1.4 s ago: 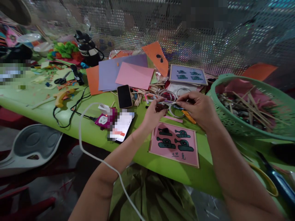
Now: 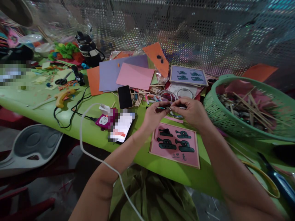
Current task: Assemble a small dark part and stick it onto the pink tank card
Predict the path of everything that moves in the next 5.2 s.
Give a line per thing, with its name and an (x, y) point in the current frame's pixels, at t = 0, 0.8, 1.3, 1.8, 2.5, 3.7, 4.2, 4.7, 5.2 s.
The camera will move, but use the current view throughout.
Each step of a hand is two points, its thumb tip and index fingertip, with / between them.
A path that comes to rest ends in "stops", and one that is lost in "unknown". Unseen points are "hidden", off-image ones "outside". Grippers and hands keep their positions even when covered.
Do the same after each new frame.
small dark part: (163, 109) (164, 107) (166, 107) (169, 110) (160, 100) (163, 98) (167, 106) (169, 108) (169, 109)
scissors with red and yellow handles: (257, 174) (257, 174) (257, 174) (257, 174) (257, 174) (246, 165) (249, 172) (207, 145) (198, 135)
short white tape strip: (169, 109) (169, 107) (169, 107) (173, 107) (165, 94) (168, 92) (171, 100) (173, 103) (175, 104)
left hand: (172, 110)/(170, 105) (167, 107)/(167, 104) (168, 107)/(168, 105) (175, 112)/(171, 109) (163, 100)/(159, 99) (167, 101)/(161, 97) (168, 107)/(165, 106) (169, 108)/(166, 108) (169, 108)/(167, 108)
right hand: (170, 107)/(171, 109) (171, 106)/(172, 107) (170, 106)/(170, 107) (174, 106)/(174, 107) (192, 107)/(188, 106) (253, 173)/(249, 167) (249, 181)/(256, 170) (199, 156)/(199, 135) (193, 143)/(195, 129)

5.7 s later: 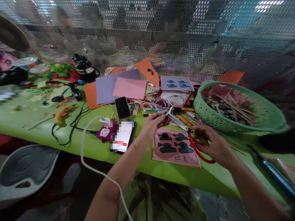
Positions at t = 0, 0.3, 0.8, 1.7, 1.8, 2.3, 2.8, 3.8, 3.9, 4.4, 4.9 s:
small dark part: (166, 115) (167, 115) (164, 114) (167, 115) (171, 118) (174, 120) stops
scissors with red and yellow handles: (192, 133) (190, 132) (194, 134) (237, 155) (243, 151) stops
short white tape strip: (170, 111) (170, 112) (166, 110) (168, 114) (172, 118) hidden hidden (176, 120) stops
left hand: (165, 115)/(164, 116) (166, 115)/(165, 116) (164, 114)/(163, 115) (168, 116)/(167, 114) (172, 118)/(169, 117) (177, 121)/(171, 120) stops
right hand: (190, 141)/(189, 130) (189, 140)/(187, 130) (189, 141)/(188, 130) (223, 143)/(216, 137) (205, 132)/(198, 129) (177, 118)/(179, 127) (179, 120)/(179, 128) (180, 119)/(179, 130) (180, 119)/(176, 130) (179, 122)/(177, 123) (179, 123)/(176, 126)

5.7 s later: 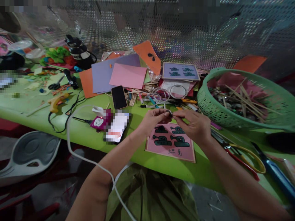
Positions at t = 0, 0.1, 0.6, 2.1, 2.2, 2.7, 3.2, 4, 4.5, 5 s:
small dark part: (171, 114) (170, 114) (171, 114) (174, 118) (175, 119) (176, 118) (174, 117) (186, 122) (181, 128) (180, 127)
left hand: (173, 113)/(169, 114) (173, 113)/(169, 115) (173, 115)/(169, 114) (175, 118)/(171, 117) (175, 118)/(171, 117) (176, 118)/(171, 117) (175, 114)/(167, 116) (169, 110)/(167, 113) (174, 111)/(170, 115) (175, 112)/(172, 116)
right hand: (175, 116)/(172, 118) (175, 117)/(172, 119) (178, 117)/(175, 121) (174, 118)/(176, 119) (174, 117)/(176, 119) (176, 116)/(177, 118) (175, 121)/(174, 115) (182, 124)/(184, 122) (179, 129)/(181, 128) (181, 129)/(177, 126)

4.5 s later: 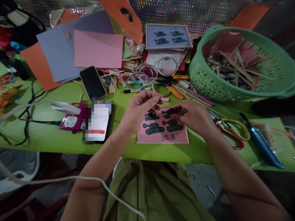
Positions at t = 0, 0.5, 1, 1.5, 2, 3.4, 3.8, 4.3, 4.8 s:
left hand: (163, 96)/(158, 100) (165, 97)/(161, 101) (165, 98)/(161, 102) (164, 96)/(161, 102) (163, 96)/(161, 102) (161, 95)/(157, 102) (160, 94)/(155, 101) (158, 93)/(154, 98) (158, 92)/(153, 97)
right hand: (169, 114)/(171, 111) (172, 113)/(168, 111) (171, 112)/(165, 111) (173, 113)/(166, 110) (171, 111)/(167, 112) (170, 111)/(169, 113) (169, 111)/(169, 114) (170, 110)/(168, 112) (169, 109)/(167, 110)

